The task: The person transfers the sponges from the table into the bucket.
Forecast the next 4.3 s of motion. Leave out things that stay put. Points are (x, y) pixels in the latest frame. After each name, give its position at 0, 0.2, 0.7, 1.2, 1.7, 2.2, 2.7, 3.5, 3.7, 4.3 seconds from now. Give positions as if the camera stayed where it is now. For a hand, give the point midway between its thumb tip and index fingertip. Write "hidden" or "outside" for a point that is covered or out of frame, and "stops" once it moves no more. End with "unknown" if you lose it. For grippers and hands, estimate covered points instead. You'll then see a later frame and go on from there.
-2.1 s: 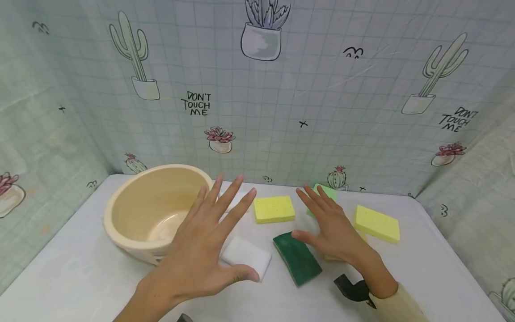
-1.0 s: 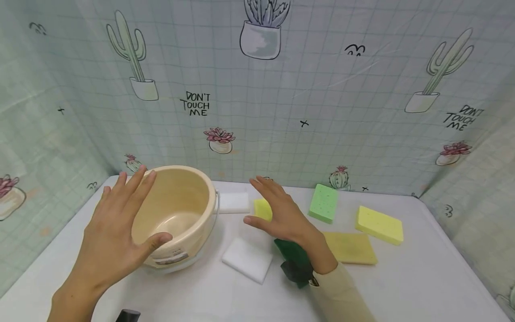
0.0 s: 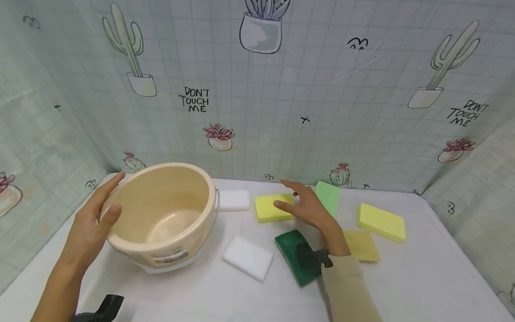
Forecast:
bright yellow sponge: (274, 208) (274, 208) (275, 209) (275, 207) (275, 208) (271, 200) (267, 186) (233, 176) (216, 178) (174, 184)
right hand: (276, 193) (278, 198) (282, 207) (285, 208) (284, 209) (282, 201) (280, 190) (249, 182) (234, 182) (193, 184)

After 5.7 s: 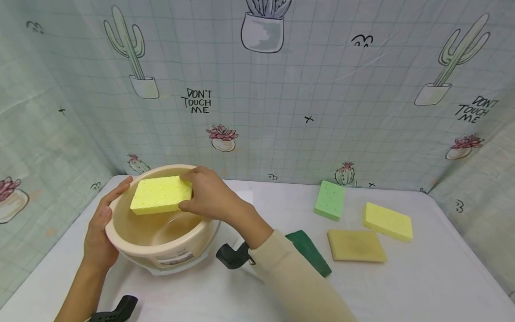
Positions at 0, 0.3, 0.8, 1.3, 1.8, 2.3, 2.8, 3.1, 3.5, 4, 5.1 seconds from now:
bright yellow sponge: (162, 195) (162, 194) (163, 195) (181, 227) stops
right hand: (179, 191) (179, 191) (179, 192) (176, 193) (180, 193) (211, 196) (253, 199) (269, 200) (294, 199) (314, 195) (328, 204)

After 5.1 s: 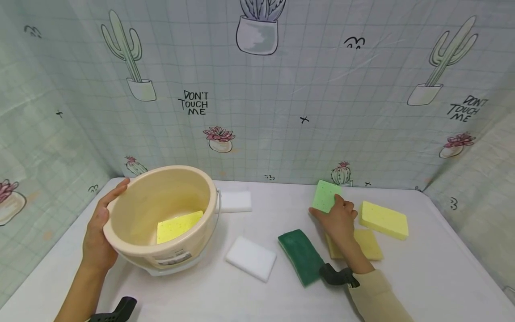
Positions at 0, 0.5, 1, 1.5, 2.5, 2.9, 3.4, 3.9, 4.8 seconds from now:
light green sponge: (327, 197) (326, 199) (327, 198) (326, 198) (316, 185) (305, 176) (273, 169) (229, 170) (170, 190)
right hand: (325, 204) (327, 204) (327, 205) (327, 206) (322, 193) (312, 183) (282, 176) (242, 176) (182, 197)

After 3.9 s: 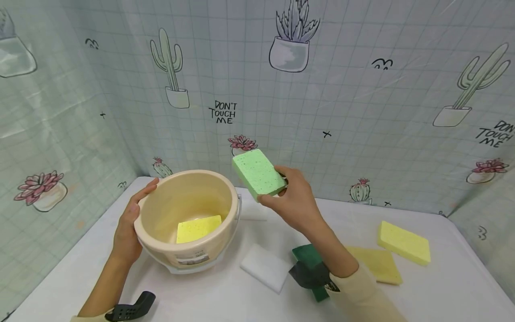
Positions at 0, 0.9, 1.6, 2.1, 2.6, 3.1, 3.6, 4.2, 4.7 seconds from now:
light green sponge: (258, 174) (201, 190) (182, 199) (178, 199) (178, 200) (189, 228) stops
right hand: (266, 183) (209, 198) (191, 207) (186, 205) (185, 208) (187, 209) (216, 195) (294, 188) (339, 201)

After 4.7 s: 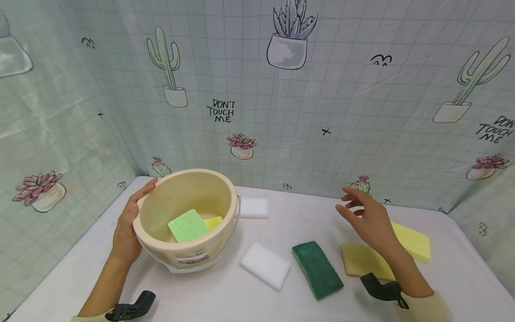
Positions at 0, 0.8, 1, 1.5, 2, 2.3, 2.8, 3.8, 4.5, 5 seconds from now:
pale yellow thick sponge: (411, 241) (411, 241) (411, 241) (411, 241) (411, 241) (411, 241) (405, 239) (403, 236) (398, 222) (381, 220)
right hand: (338, 198) (407, 220) (421, 225) (450, 238) (434, 241) (426, 242) (423, 245) (417, 244) (410, 231) (391, 225)

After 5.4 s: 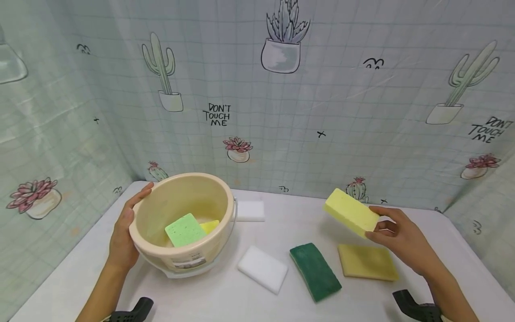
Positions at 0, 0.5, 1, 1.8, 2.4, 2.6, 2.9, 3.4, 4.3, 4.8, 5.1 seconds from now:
pale yellow thick sponge: (352, 213) (327, 202) (297, 192) (245, 191) (205, 196) (197, 197) (183, 201) (175, 203) (170, 204) (170, 211) (169, 213)
right hand: (367, 219) (344, 210) (313, 200) (262, 197) (225, 199) (216, 200) (203, 202) (192, 204) (183, 207) (187, 208) (188, 210)

